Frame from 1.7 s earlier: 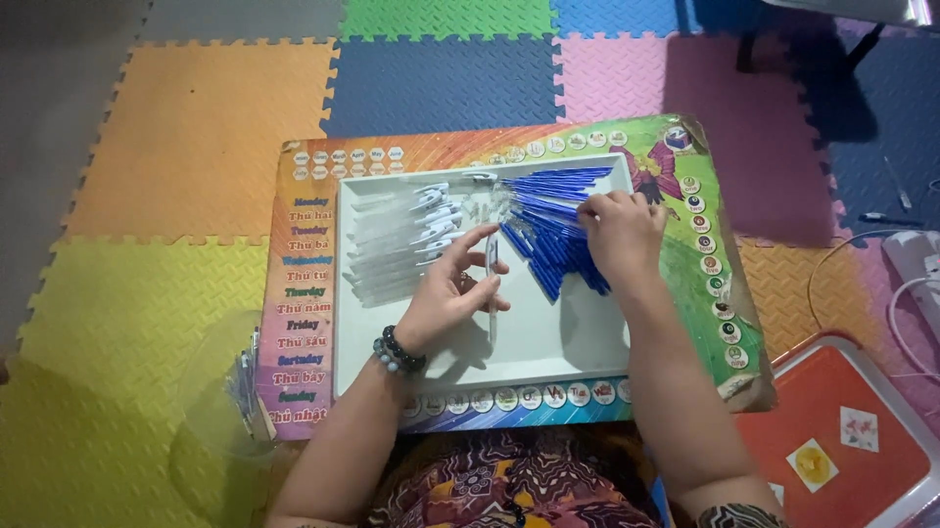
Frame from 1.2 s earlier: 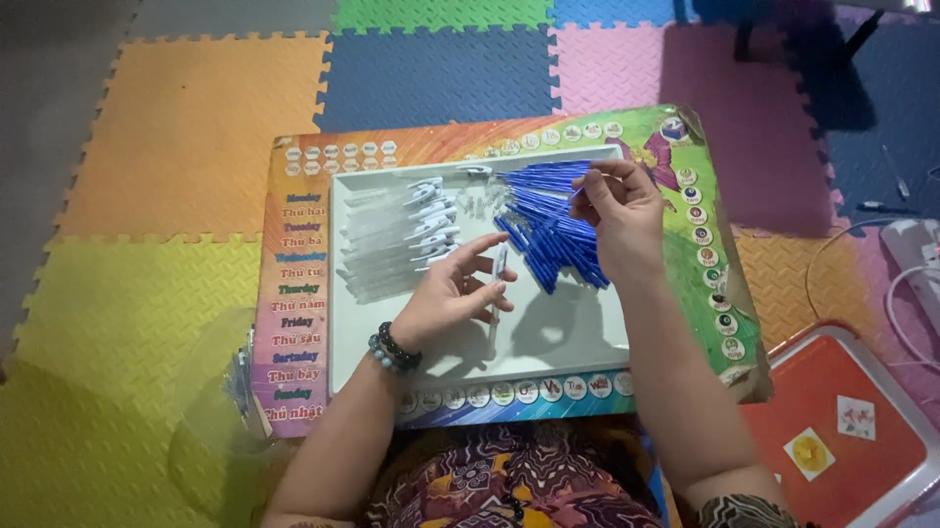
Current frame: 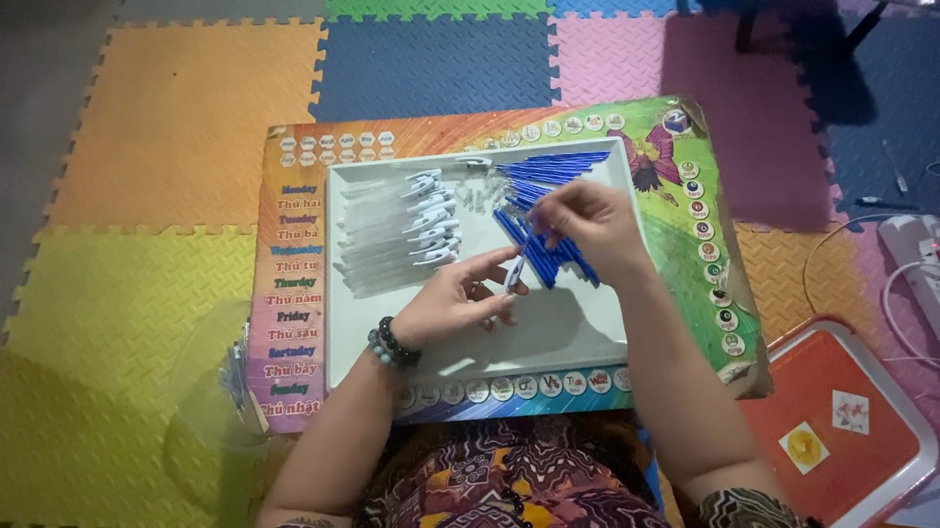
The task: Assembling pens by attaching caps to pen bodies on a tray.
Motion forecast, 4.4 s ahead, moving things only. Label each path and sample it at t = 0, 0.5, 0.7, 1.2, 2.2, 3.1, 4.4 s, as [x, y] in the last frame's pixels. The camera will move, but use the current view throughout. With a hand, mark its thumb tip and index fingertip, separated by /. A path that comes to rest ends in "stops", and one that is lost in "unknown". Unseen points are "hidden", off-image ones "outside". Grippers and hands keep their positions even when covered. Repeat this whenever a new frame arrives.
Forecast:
clear pen barrel with white clip: [505, 292] [496, 287] [493, 277] [494, 277] [499, 271] [504, 263] [172, 355]
short blue pen tube: hidden hidden [561, 231] [524, 227] [518, 227] hidden hidden
left hand: [509, 304]/[518, 248] [499, 278]/[498, 215] [496, 270]/[491, 211] [500, 281]/[504, 231] [501, 280]/[509, 241] [498, 284]/[507, 261] [186, 378]/[172, 373]
right hand: [542, 203]/[548, 205] [555, 224]/[563, 218] [559, 234]/[562, 228] [524, 227]/[525, 224] [525, 219]/[522, 212] [533, 212]/[532, 219] [558, 217]/[556, 214]

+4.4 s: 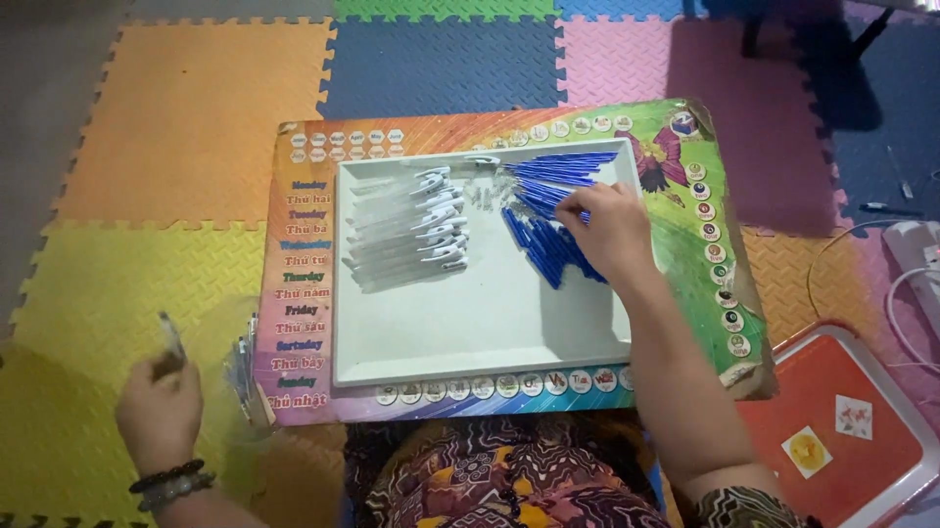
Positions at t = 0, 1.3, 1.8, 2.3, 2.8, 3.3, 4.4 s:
clear pen barrel with white clip: [414, 273] [454, 254] [510, 261] [509, 261] [504, 254] [500, 255] [499, 262]
left hand: [191, 371]/[176, 366] [453, 261]/[460, 240] [507, 275]/[513, 246] [506, 276]/[512, 244] [503, 269]/[504, 240] [500, 268]/[501, 240] [499, 274]/[504, 248]
right hand: [564, 215]/[563, 212] [554, 205]/[554, 193] [540, 202]/[547, 197] [533, 214]/[536, 215] [586, 212]/[585, 205] [584, 178]/[578, 175] [586, 176]/[576, 179]

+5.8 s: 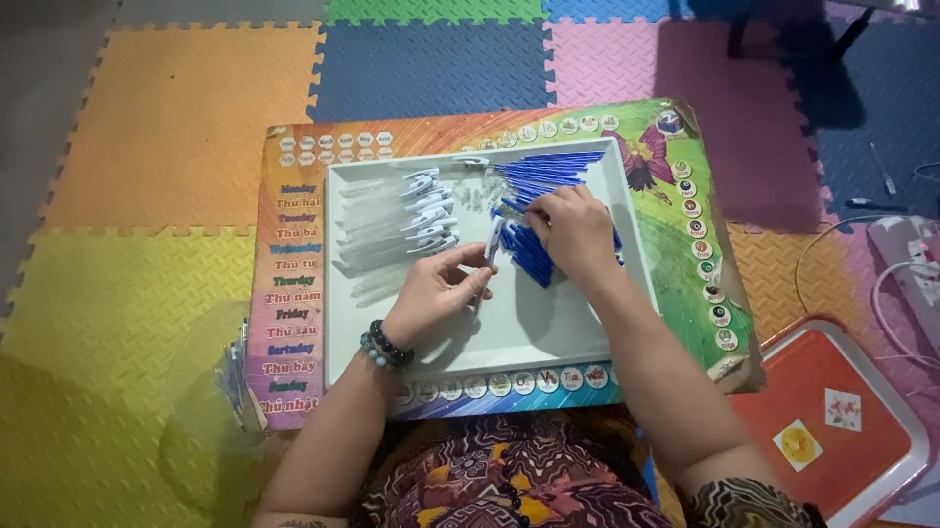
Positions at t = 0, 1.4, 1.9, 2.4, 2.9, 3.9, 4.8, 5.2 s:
clear pen barrel with white clip: [488, 261] [482, 256] [488, 261] [490, 261] [489, 260] [473, 251] [180, 375] hidden
left hand: [487, 272]/[491, 247] [478, 268]/[482, 245] [484, 274]/[493, 250] [485, 276]/[495, 253] [484, 273]/[492, 251] [469, 262]/[477, 238] [180, 396]/[176, 387] [344, 287]/[349, 279]
right hand: [531, 217]/[534, 210] [539, 205]/[530, 203] [541, 199]/[541, 189] [534, 203]/[535, 195] [520, 218]/[517, 217] [532, 226]/[534, 218] [541, 215]/[540, 210] [547, 201]/[539, 191]

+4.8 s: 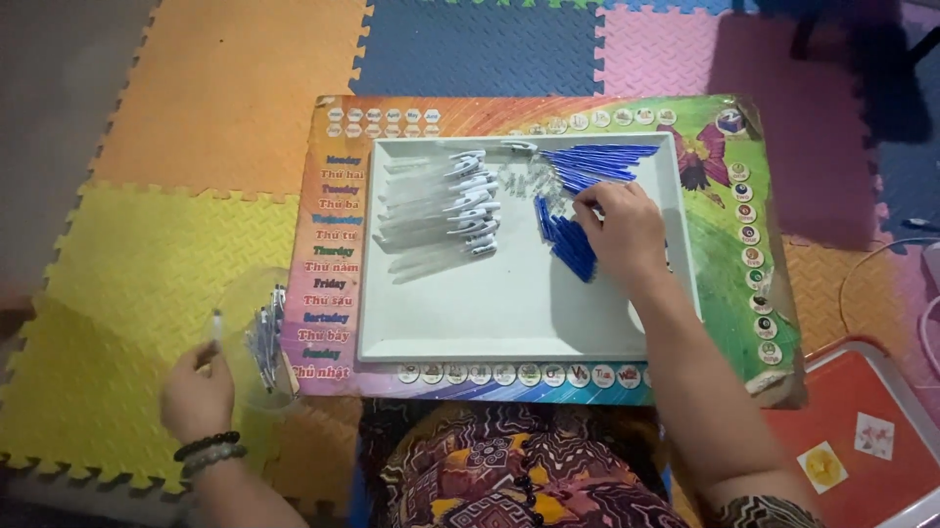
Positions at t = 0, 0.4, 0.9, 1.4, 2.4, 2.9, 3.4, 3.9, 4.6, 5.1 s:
clear pen barrel with white clip: [444, 261] [444, 261] [507, 259] [538, 244] [524, 237] [521, 246] [521, 247] [520, 251] [523, 253] [528, 252]
thin blue ink refill: hidden hidden hidden hidden hidden hidden [591, 194] [592, 201] [579, 196] [554, 205]
left hand: [215, 360]/[212, 351] [379, 267]/[385, 260] [506, 266]/[511, 246] [536, 257]/[539, 230] [530, 254]/[521, 213] [530, 258]/[522, 215] [526, 254]/[522, 217] [526, 258]/[530, 225] [527, 267]/[534, 231] [532, 269]/[542, 232]
right hand: [583, 209]/[582, 204] [591, 195]/[583, 184] [584, 191]/[591, 180] [587, 185]/[592, 180] [616, 194]/[618, 187] [619, 207]/[621, 202] [615, 207]/[620, 199] [617, 204]/[622, 202] [608, 175]/[599, 178] [583, 184]/[575, 178]

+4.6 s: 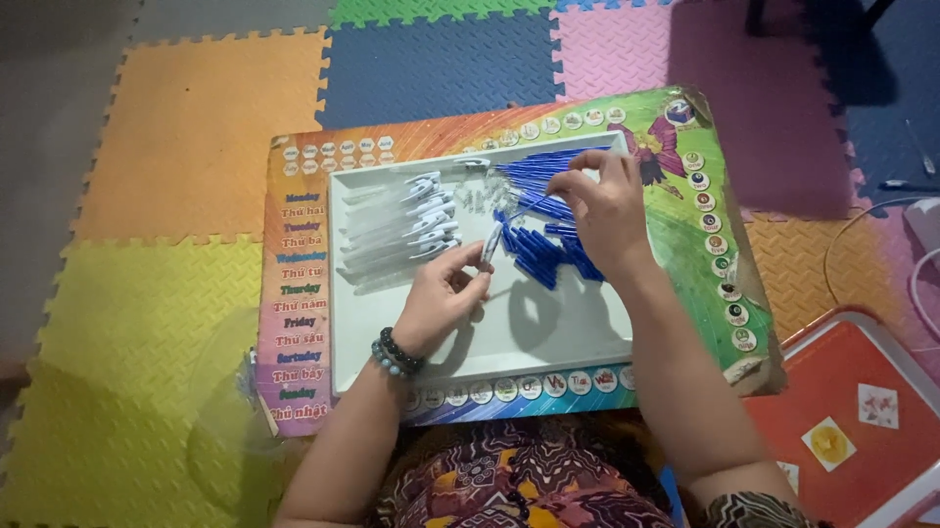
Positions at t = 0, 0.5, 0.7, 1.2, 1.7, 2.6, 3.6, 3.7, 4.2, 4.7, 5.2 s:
clear pen barrel with white clip: [483, 267] [487, 267] [481, 261] [482, 263] [486, 264] [495, 263] [483, 252] [482, 252] [483, 253] [355, 252] [230, 370]
thin blue ink refill: [532, 205] [507, 217] hidden hidden hidden hidden hidden hidden hidden hidden hidden
short blue pen tube: hidden hidden [537, 208] [514, 202] [505, 222] [527, 214] [518, 217] [518, 217] hidden hidden hidden
left hand: [488, 281]/[492, 245] [491, 283]/[499, 245] [486, 274]/[484, 234] [484, 276]/[482, 232] [486, 280]/[489, 238] [493, 287]/[498, 251] [483, 266]/[483, 245] [482, 266]/[484, 245] [483, 266]/[486, 247] [382, 261]/[364, 216] [237, 377]/[225, 374]
right hand: [558, 182]/[549, 186] [533, 194]/[524, 189] [546, 217]/[548, 206] [535, 198]/[528, 192] [516, 248]/[497, 202] [537, 195]/[536, 179] [527, 213]/[519, 211] [528, 213]/[521, 214] [526, 217]/[519, 215] [544, 201]/[544, 194] [529, 217]/[534, 214]

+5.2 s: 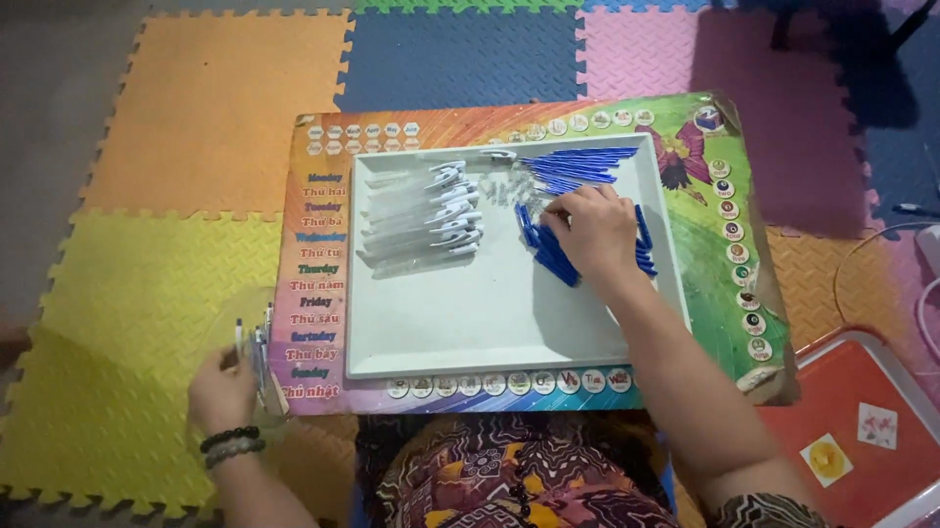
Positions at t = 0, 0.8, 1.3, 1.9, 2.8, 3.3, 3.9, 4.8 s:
clear pen barrel with white clip: [479, 155] [479, 155] [486, 160] [506, 205] [512, 243] [512, 250] [511, 261] [512, 265]
left hand: [246, 359]/[234, 356] [426, 174]/[436, 157] [470, 161]/[477, 163] [507, 209]/[505, 186] [510, 247]/[516, 222] [516, 253]/[523, 228] [515, 250]/[508, 195] [515, 255]/[514, 208]
right hand: [549, 216]/[554, 213] [552, 226]/[553, 215] [559, 207]/[547, 194] [557, 204]/[549, 184] [545, 201]/[537, 198] [547, 206]/[542, 198] [578, 209]/[585, 210] [574, 213]/[580, 209]

